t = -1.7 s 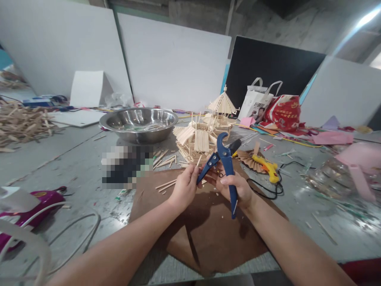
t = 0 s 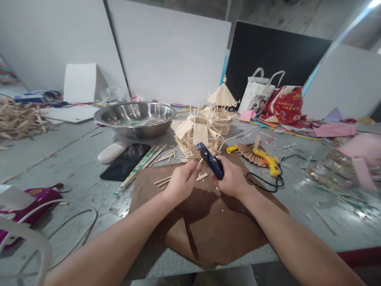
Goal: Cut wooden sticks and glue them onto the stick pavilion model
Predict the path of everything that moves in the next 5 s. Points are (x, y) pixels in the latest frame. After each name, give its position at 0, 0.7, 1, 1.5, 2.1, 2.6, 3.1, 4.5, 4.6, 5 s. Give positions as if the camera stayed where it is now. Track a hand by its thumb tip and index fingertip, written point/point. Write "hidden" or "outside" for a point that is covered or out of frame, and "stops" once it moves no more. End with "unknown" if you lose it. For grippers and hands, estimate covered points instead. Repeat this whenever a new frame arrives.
blue pipe cutter: (210, 161) (209, 160) (209, 159) (221, 150) (220, 153) (219, 154) (218, 154) (218, 155) (218, 154) (220, 151)
short wooden stick: (199, 163) (199, 161) (199, 160) (198, 156) (190, 141) (192, 134) (192, 133) (192, 133) (192, 133) (194, 140)
left hand: (200, 167)/(196, 177) (199, 166)/(196, 175) (199, 165)/(196, 174) (199, 162)/(199, 170) (191, 147)/(188, 153) (195, 140)/(192, 144) (196, 139)/(192, 143) (195, 138)/(191, 144) (195, 139)/(191, 144) (198, 146)/(198, 152)
right hand: (215, 175)/(213, 161) (213, 174)/(212, 164) (213, 174)/(212, 166) (220, 165)/(222, 155) (220, 166)/(222, 154) (220, 166)/(220, 154) (220, 166)/(220, 155) (219, 167)/(219, 155) (219, 167)/(219, 155) (220, 165)/(222, 150)

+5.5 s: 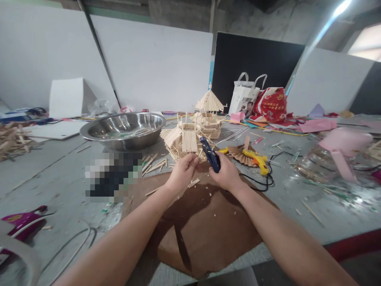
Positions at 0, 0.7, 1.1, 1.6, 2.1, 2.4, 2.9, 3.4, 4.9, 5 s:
right hand: (212, 168)/(213, 152) (211, 169)/(212, 156) (212, 169)/(213, 160) (213, 167)/(214, 162) (216, 164)/(217, 157) (212, 169)/(213, 158) (212, 169)/(213, 159) (212, 168)/(213, 161) stops

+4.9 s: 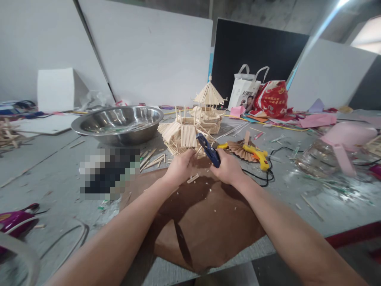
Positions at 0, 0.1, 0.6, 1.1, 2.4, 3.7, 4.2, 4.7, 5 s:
blue pipe cutter: (209, 150) (209, 150) (209, 150) (213, 148) (203, 167) (207, 176) stops
yellow hot glue gun: (258, 154) (258, 154) (258, 154) (258, 154) (258, 154) (254, 152) (258, 145) (262, 136) (214, 117)
short wooden stick: (198, 149) (197, 149) (199, 149) (181, 143) (180, 136) (178, 133) (177, 138) stops
left hand: (195, 156)/(194, 163) (194, 157)/(194, 162) (195, 157)/(195, 164) (188, 149)/(188, 156) (182, 141)/(177, 147) (180, 142)/(177, 152) (179, 146)/(179, 152) (179, 148)/(180, 154) (178, 149)/(180, 157)
right hand: (212, 165)/(214, 157) (212, 165)/(214, 158) (212, 163)/(214, 160) (219, 160)/(221, 143) (213, 177)/(208, 166) (253, 155)/(261, 159) unknown

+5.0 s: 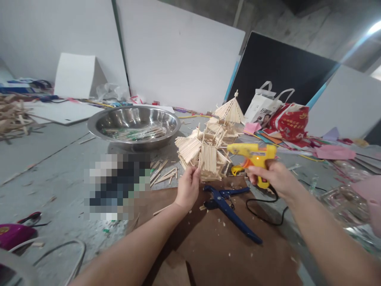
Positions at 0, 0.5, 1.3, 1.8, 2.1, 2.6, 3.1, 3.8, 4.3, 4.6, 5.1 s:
yellow hot glue gun: (256, 155) (244, 153) (226, 150) (226, 149) (228, 148) (228, 160) (225, 159) (230, 155) (233, 152) (231, 153) (227, 152)
left hand: (198, 171)/(198, 178) (200, 172)/(201, 180) (200, 173)/(201, 179) (201, 173)/(201, 180) (200, 172)/(201, 180) (198, 172)/(199, 180) (198, 171)/(198, 179) (199, 169)/(198, 178) (200, 166)/(198, 174) (202, 164)/(196, 174) (203, 163)/(196, 172)

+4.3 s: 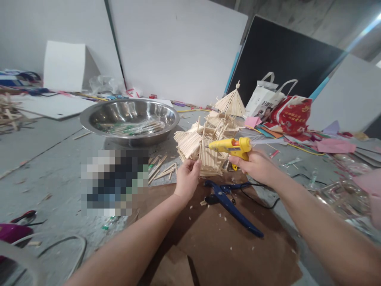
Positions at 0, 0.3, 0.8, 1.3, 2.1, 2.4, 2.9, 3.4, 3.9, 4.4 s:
yellow hot glue gun: (235, 147) (232, 147) (229, 146) (228, 145) (228, 145) (228, 145) (228, 145) (231, 144) (250, 147) (274, 139)
left hand: (200, 162)/(198, 170) (202, 160)/(196, 169) (203, 158)/(196, 168) (201, 158)/(197, 169) (200, 160)/(197, 170) (201, 160)/(198, 168) (201, 160)/(199, 167) (201, 159)/(198, 168) (196, 157)/(195, 163) (179, 163)/(181, 167)
right hand: (230, 158)/(230, 158) (229, 158)/(227, 157) (225, 157)/(224, 155) (224, 156)/(223, 156) (224, 157)/(223, 156) (224, 157)/(225, 158) (223, 157)/(228, 161) (226, 155)/(229, 160) (242, 155)/(241, 160) (269, 148)/(262, 144)

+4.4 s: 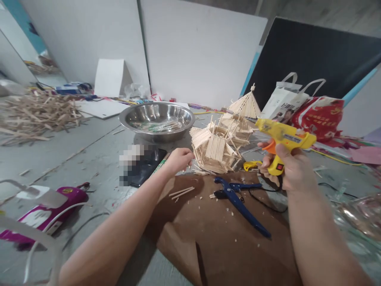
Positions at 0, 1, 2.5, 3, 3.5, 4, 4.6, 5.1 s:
yellow hot glue gun: (283, 137) (285, 137) (290, 136) (291, 134) (288, 134) (285, 135) stops
short wooden stick: hidden hidden (204, 148) (233, 157) (224, 150) stops
left hand: (193, 156)/(194, 160) (180, 165)/(180, 165) (202, 155)/(201, 158) (232, 167)/(232, 169) (227, 159)/(227, 168) (226, 161)/(225, 169) stops

